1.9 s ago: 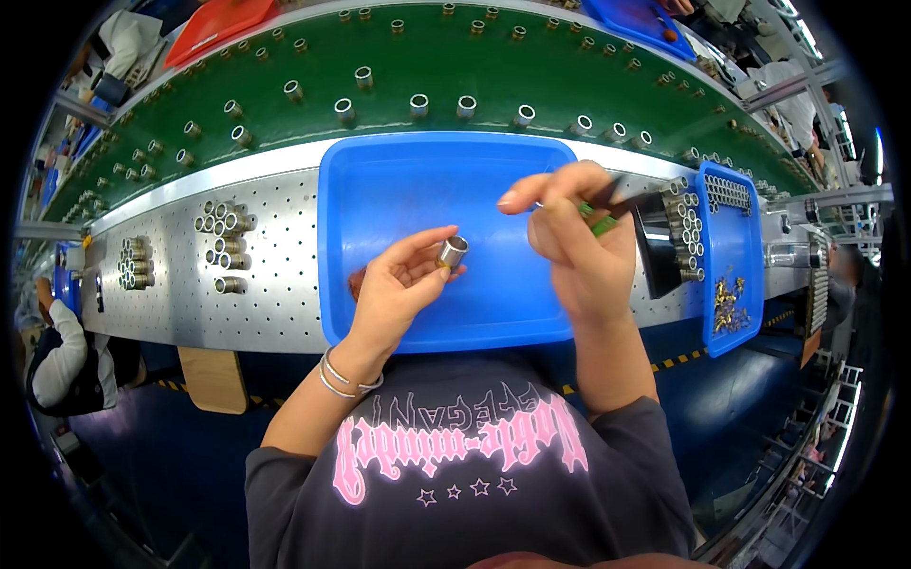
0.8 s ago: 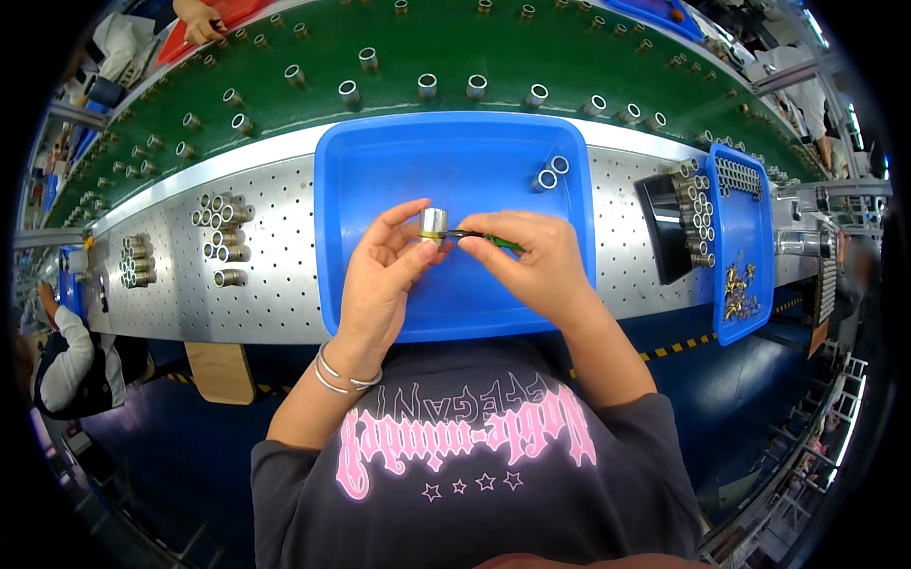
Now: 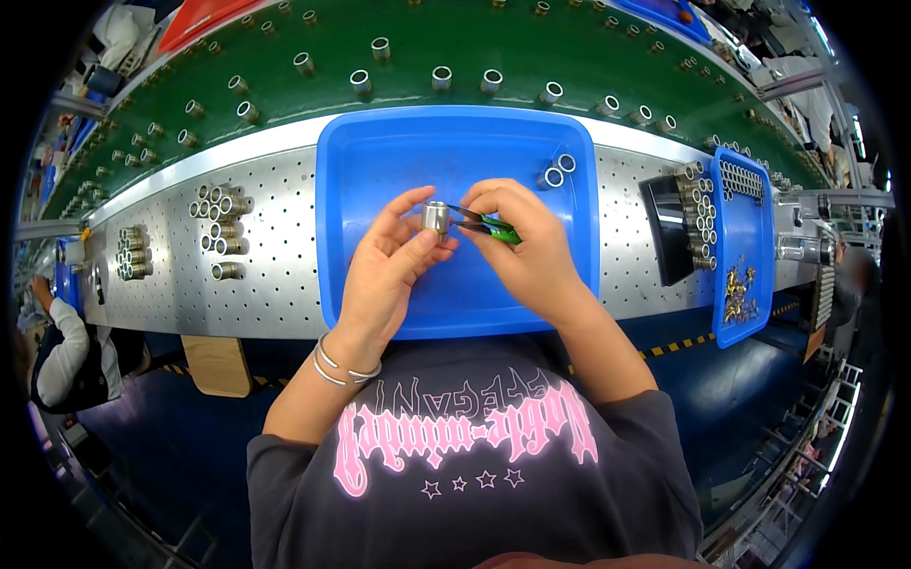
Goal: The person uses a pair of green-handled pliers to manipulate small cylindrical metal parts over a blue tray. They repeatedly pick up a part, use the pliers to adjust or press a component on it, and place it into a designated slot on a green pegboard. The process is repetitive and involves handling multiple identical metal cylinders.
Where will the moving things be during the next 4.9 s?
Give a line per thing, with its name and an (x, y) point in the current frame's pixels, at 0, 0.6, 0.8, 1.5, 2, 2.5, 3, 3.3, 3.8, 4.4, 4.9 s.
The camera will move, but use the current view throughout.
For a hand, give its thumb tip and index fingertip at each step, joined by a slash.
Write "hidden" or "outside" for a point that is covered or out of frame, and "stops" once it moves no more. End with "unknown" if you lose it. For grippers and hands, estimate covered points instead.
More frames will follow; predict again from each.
green-handled snips: (488, 225) (487, 228) (484, 233) (493, 237) (486, 233) (481, 234) (487, 216) (479, 101) (418, 49) (494, 196) (488, 225)
silver metal cylinder with brass end: (436, 219) (437, 217) (437, 218) (436, 231) (415, 217) (417, 222) (403, 221) (334, 106) (355, 88) stops
silver metal cylinder with brass end: (380, 48) (380, 48) (380, 48) (380, 48) (380, 48) (380, 48) (380, 48) (380, 48) (403, 43) (412, 221) (403, 240)
left hand: (434, 232)/(435, 196) (440, 234)/(438, 192) (447, 238)/(441, 191) (445, 246)/(450, 202) (430, 232)/(425, 188) (436, 239)/(425, 191) (428, 230)/(419, 204) (343, 101)/(349, 106) (355, 107)/(357, 91) (449, 223)/(449, 171) (427, 235)/(426, 184)
right hand: (476, 234)/(475, 214) (473, 237)/(472, 215) (471, 237)/(470, 217) (483, 241)/(478, 220) (466, 241)/(468, 214) (461, 238)/(460, 219) (462, 223)/(471, 201) (452, 107)/(457, 99) (417, 52)/(413, 48) (463, 198)/(454, 185) (458, 234)/(457, 230)

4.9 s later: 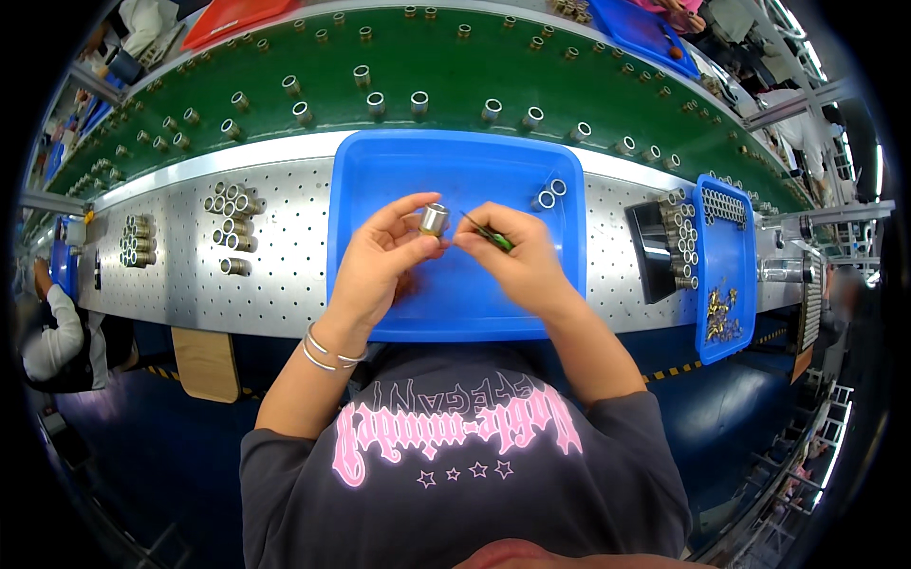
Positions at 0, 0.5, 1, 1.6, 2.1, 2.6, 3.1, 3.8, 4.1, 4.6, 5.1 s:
green-handled snips: (490, 235) (503, 231) (517, 227) (550, 218) (545, 157) (601, 189) (625, 186) (489, 236) (492, 246) (492, 250) (483, 244)
silver metal cylinder with brass end: (434, 220) (458, 244) (450, 232) (445, 231) (469, 256) (453, 236) (460, 250) (431, 223) (443, 226) stops
left hand: (435, 241)/(436, 197) (451, 263)/(446, 199) (437, 246)/(444, 209) (429, 240)/(440, 207) (462, 271)/(462, 225) (443, 248)/(447, 214) (453, 267)/(458, 229) (426, 237)/(425, 205) (435, 242)/(430, 206) stops
right hand: (462, 241)/(462, 238) (476, 237)/(478, 220) (489, 231)/(489, 232) (518, 224)/(512, 229) (520, 146)/(509, 160) (576, 168)/(558, 188) (600, 161)/(567, 185) (468, 243)/(474, 224) (470, 248)/(476, 234) (473, 251)/(476, 239) (457, 256)/(464, 239)

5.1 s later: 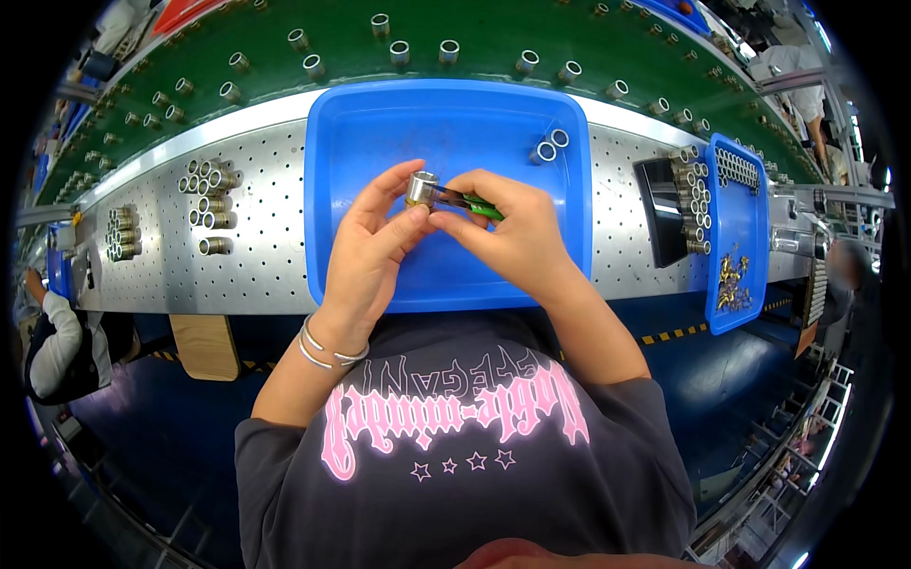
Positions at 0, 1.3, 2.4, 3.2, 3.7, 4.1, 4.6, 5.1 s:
green-handled snips: (473, 203) (489, 200) (478, 208) (494, 157) (438, 23) (432, 40) (567, 147) (486, 203)
silver metal cylinder with brass end: (421, 191) (425, 192) (416, 189) (367, 140) (314, 67) (331, 65) stops
silver metal cylinder with brass end: (380, 24) (380, 24) (380, 24) (380, 24) (415, 24) (387, 52) (403, 157) (417, 183)
left hand: (419, 204)/(416, 163) (429, 215)/(429, 169) (426, 212)/(414, 160) (377, 151)/(380, 142) (315, 67)/(314, 61) (355, 104)/(360, 80) (420, 182)/(417, 133) (428, 212)/(422, 161)
right hand: (443, 218)/(451, 198) (461, 201)/(465, 182) (455, 211)/(457, 195) (463, 163)/(464, 138) (427, 27)/(427, 20) (408, 51)/(411, 45) (522, 153)/(532, 116) (456, 218)/(450, 197)

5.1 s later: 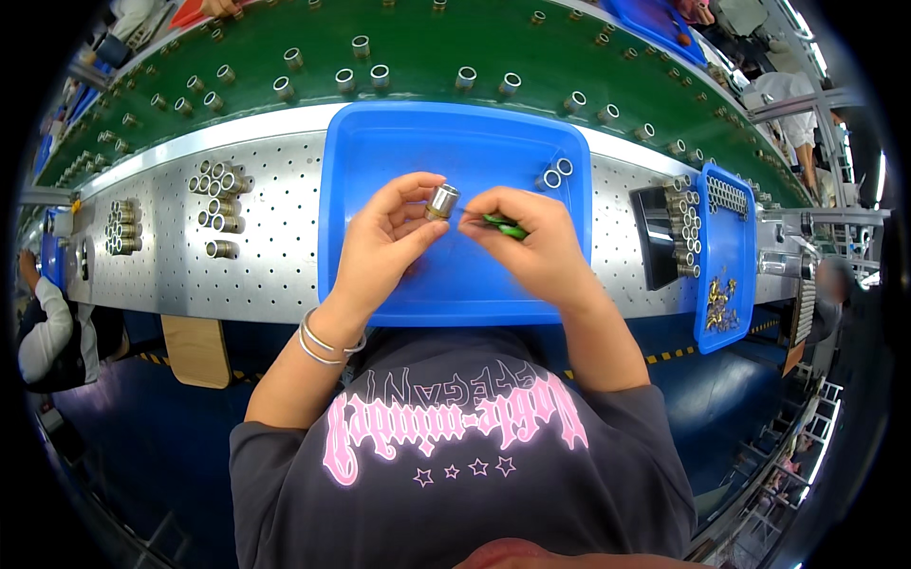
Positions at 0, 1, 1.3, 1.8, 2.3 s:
green-handled snips: (501, 225) (495, 228) (505, 195) (539, 190) (534, 185)
silver metal cylinder with brass end: (443, 202) (452, 193) (464, 211) (452, 196) (452, 199)
left hand: (444, 230)/(441, 182) (447, 222)/(445, 168) (450, 234)/(450, 179) (435, 211)/(446, 176) (434, 213)/(445, 179)
right hand: (472, 237)/(468, 217) (486, 230)/(477, 207) (491, 197)/(488, 182) (500, 197)/(501, 194) (495, 202)/(494, 197)

